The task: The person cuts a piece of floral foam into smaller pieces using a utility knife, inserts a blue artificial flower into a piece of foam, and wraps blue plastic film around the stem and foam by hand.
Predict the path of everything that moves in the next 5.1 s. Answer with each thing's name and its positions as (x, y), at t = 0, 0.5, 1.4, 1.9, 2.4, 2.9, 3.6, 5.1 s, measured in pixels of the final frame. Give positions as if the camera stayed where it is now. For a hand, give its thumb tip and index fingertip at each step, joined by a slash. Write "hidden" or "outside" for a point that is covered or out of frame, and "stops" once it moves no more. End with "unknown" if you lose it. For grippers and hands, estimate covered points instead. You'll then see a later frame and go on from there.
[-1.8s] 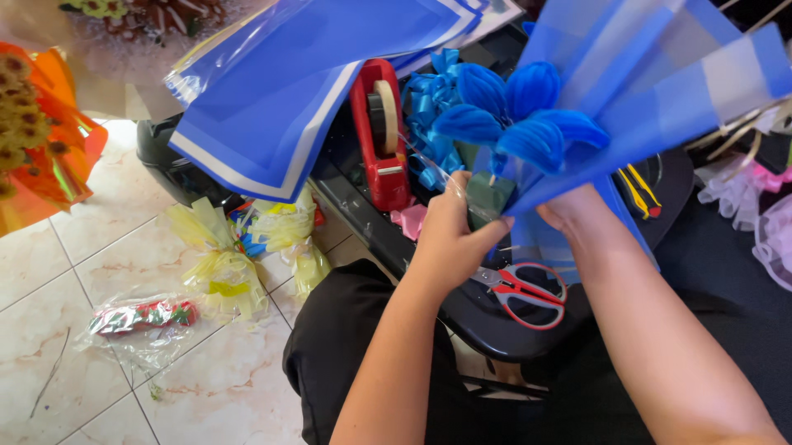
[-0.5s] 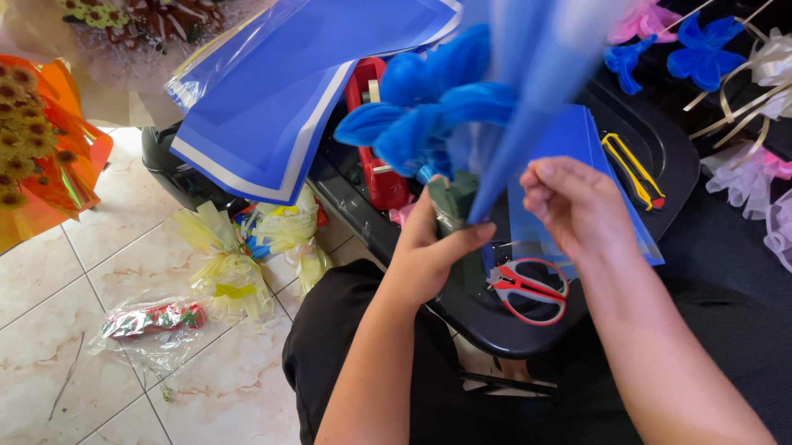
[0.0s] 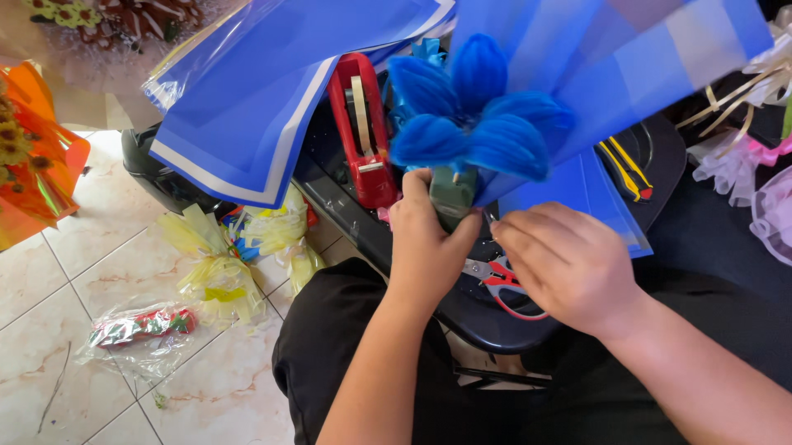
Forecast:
blue flower in green foam with blue film wrap: (483, 130) (535, 141) (534, 142) (547, 167) (561, 185) (563, 190) (515, 165) (298, 100)
left hand: (472, 213)/(445, 189) (482, 221)/(462, 184) (461, 215)/(449, 199) (475, 223)/(464, 192) (499, 245)/(486, 205) (494, 244)/(487, 211) (474, 229)/(457, 212) (342, 187)/(305, 179)
right hand: (506, 243)/(499, 230) (487, 223)/(492, 230) (460, 205)/(499, 200) (479, 232)/(487, 241) (755, 125)/(688, 133) (667, 125)/(673, 137) (680, 107)/(635, 129) (379, 186)/(381, 186)

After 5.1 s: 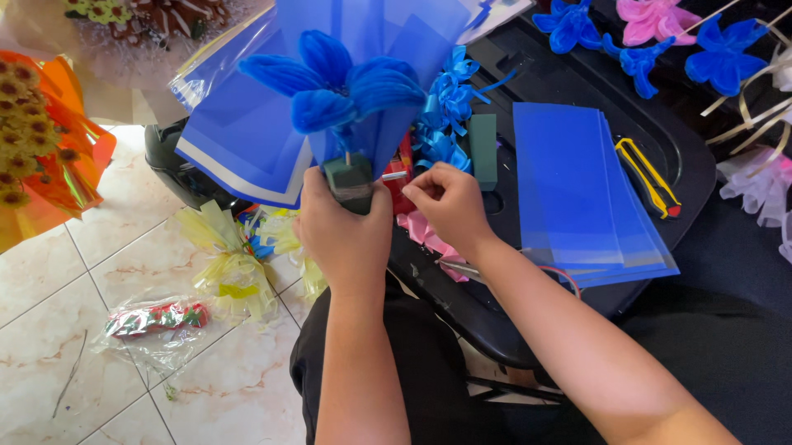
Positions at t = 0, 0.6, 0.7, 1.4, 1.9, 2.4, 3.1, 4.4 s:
blue flower in green foam with blue film wrap: (340, 105) (562, 214) (555, 222) (535, 221) (533, 223) (531, 219) (530, 215) (617, 223)
left hand: (378, 193)/(342, 184) (506, 270)/(487, 250) (505, 276)/(488, 252) (496, 272)/(480, 248) (492, 275)/(475, 246) (489, 273)/(473, 246) (486, 271)/(470, 248) (580, 277)/(550, 259)
right hand: (410, 192)/(412, 193) (701, 220)/(696, 215) (643, 211)/(640, 208) (579, 218)/(580, 224) (579, 215)/(583, 226) (582, 214)/(598, 223) (624, 233)/(592, 199) (755, 140)/(771, 144)

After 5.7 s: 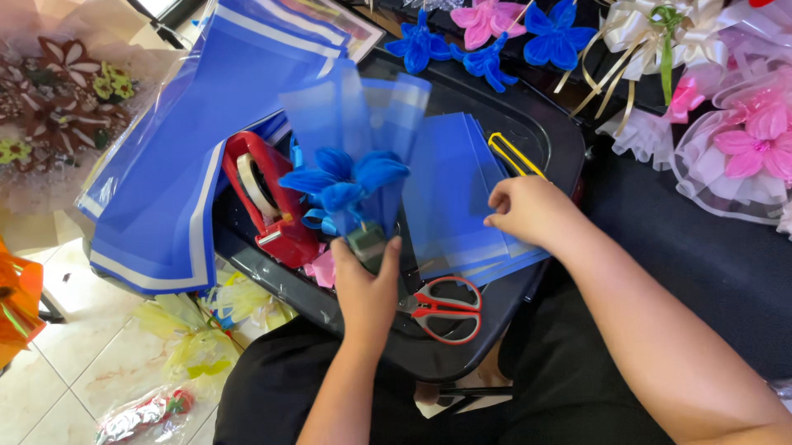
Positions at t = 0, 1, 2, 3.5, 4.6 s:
blue flower in green foam with blue film wrap: (349, 188) (361, 196) (422, 192) stops
blue plastic film sheet: (445, 192) (471, 179) (415, 201) (398, 246) (406, 253)
left hand: (399, 243)/(366, 248) (415, 252)/(371, 243) (344, 253)/(321, 246) (401, 258)/(406, 259) (407, 254)/(405, 265)
right hand: (488, 220)/(492, 209) (507, 178)/(506, 179) (466, 207)/(476, 198) (413, 271)/(440, 244) (428, 267)/(431, 210)

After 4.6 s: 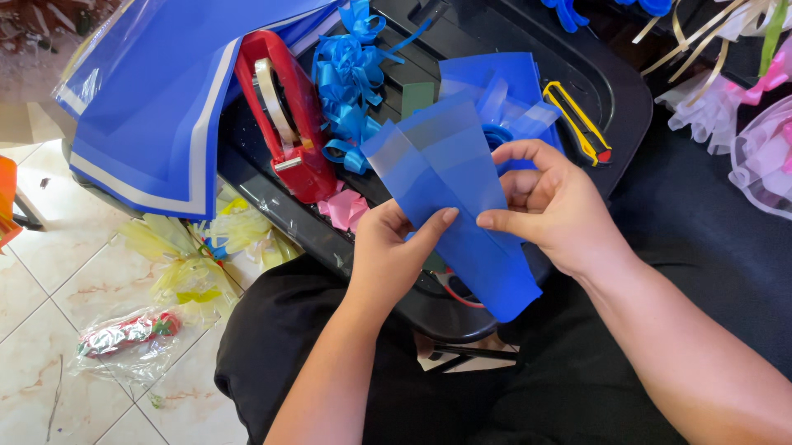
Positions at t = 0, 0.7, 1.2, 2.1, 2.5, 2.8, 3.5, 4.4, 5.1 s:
blue flower in green foam with blue film wrap: (501, 126) (501, 126) (450, 162) (507, 347) (504, 343) (504, 344) (497, 351) (483, 352) (481, 349)
blue plastic film sheet: (455, 204) (418, 292) (402, 303) (459, 317) (458, 317) (457, 314) (455, 316) (448, 312) (443, 313)
left hand: (459, 205)/(452, 218) (418, 294)/(419, 301) (403, 311)/(407, 302) (483, 347)/(483, 358) (487, 348)/(492, 349) (486, 353)/(493, 349) (518, 396)/(503, 357) (516, 394)/(494, 365) (471, 365)/(490, 376)
right hand: (476, 224)/(488, 158) (491, 237)/(482, 225) (459, 215)/(485, 225) (548, 412)/(536, 392) (548, 415)/(535, 394) (549, 414)/(536, 393) (546, 405)/(539, 395) (530, 405)/(534, 392) (519, 404)/(523, 403)

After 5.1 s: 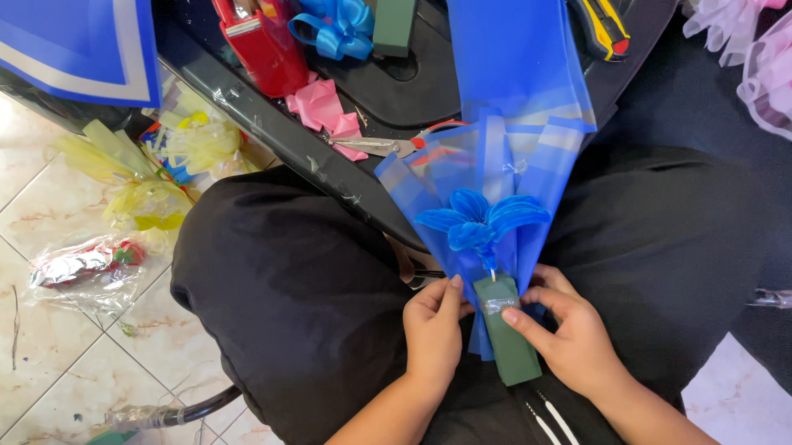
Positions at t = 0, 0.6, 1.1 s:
left hand: (458, 277)/(478, 288) (458, 277)/(477, 288) (500, 301)/(485, 283)
right hand: (506, 313)/(510, 313) (505, 312)/(507, 314) (511, 312)/(520, 297)

